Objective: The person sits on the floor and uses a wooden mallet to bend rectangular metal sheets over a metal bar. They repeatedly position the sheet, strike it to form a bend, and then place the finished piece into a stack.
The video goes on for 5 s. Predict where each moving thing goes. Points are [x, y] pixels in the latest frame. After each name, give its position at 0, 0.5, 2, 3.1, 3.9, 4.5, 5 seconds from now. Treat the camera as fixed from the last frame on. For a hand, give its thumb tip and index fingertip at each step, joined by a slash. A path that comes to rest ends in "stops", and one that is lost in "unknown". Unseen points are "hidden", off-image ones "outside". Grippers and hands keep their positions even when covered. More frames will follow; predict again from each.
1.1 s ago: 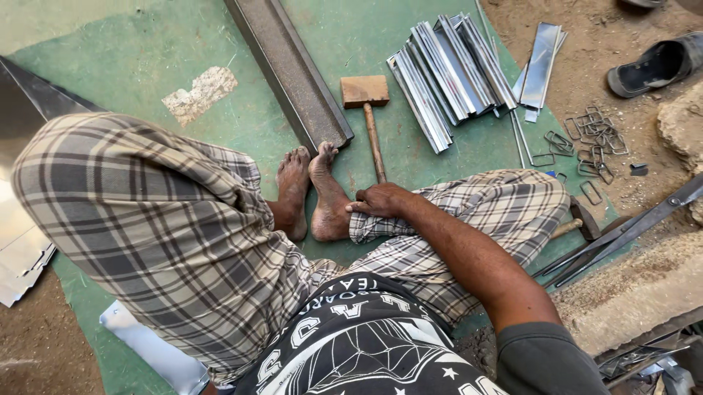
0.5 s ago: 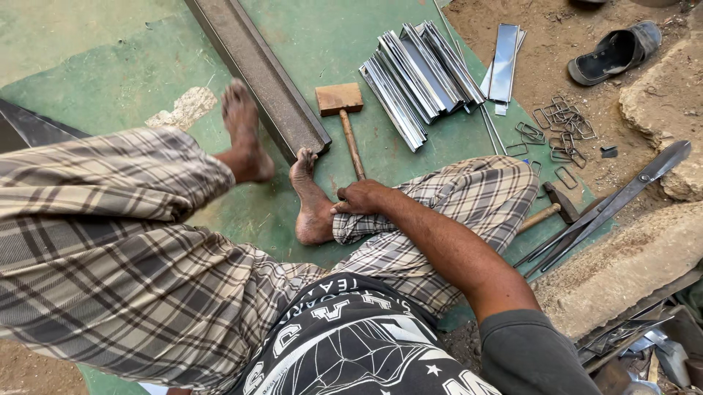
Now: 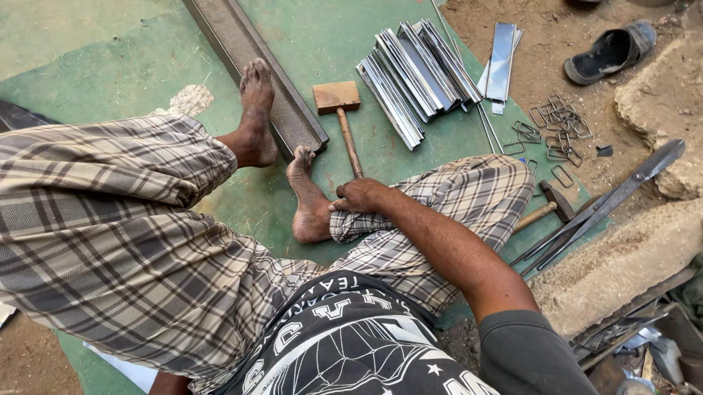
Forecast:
long dark metal bar: [248, 61] [248, 61] [248, 61] [248, 61] [248, 61] [269, 57] [268, 62]
wooden mallet: [341, 112] [341, 112] [341, 112] [341, 112] [341, 112] [357, 119] [348, 87]
small stack of flat shiny metal sheets: [130, 370] [166, 389] [154, 371] [163, 394] hidden hidden hidden
left hand: [214, 312]/[201, 291] [233, 312]/[219, 289] [178, 353]/[117, 378] [215, 322]/[166, 321] [265, 228]/[258, 196] [303, 177]/[307, 153] [304, 187]/[298, 168]
right hand: [325, 210]/[340, 200] [327, 211]/[342, 204] [342, 217]/[355, 210] [337, 217]/[352, 217] [337, 234]/[350, 227] [368, 186]/[378, 169] [365, 150]/[367, 129]

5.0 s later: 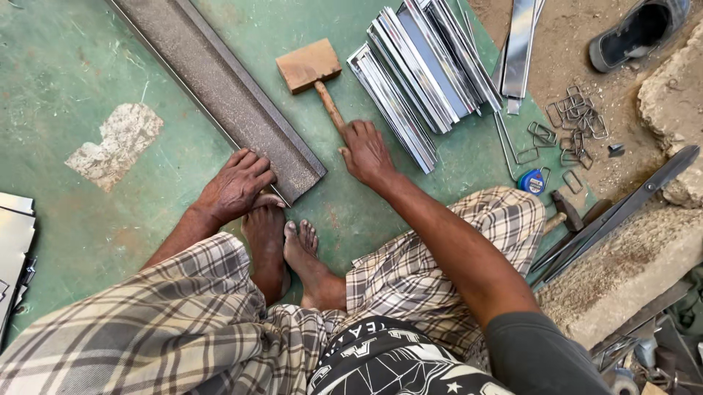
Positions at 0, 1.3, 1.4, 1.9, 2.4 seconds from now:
long dark metal bar: [214, 90] [195, 59] [199, 70] [209, 83] [214, 69]
left hand: [279, 206]/[267, 182] [276, 202]/[267, 182] [276, 198]/[265, 182] [298, 179]/[283, 172] [347, 145]/[320, 140]
right hand: [342, 147]/[342, 122] [298, 218]/[313, 183] [288, 223]/[305, 188] [285, 208]/[292, 195] [332, 174]/[323, 173]

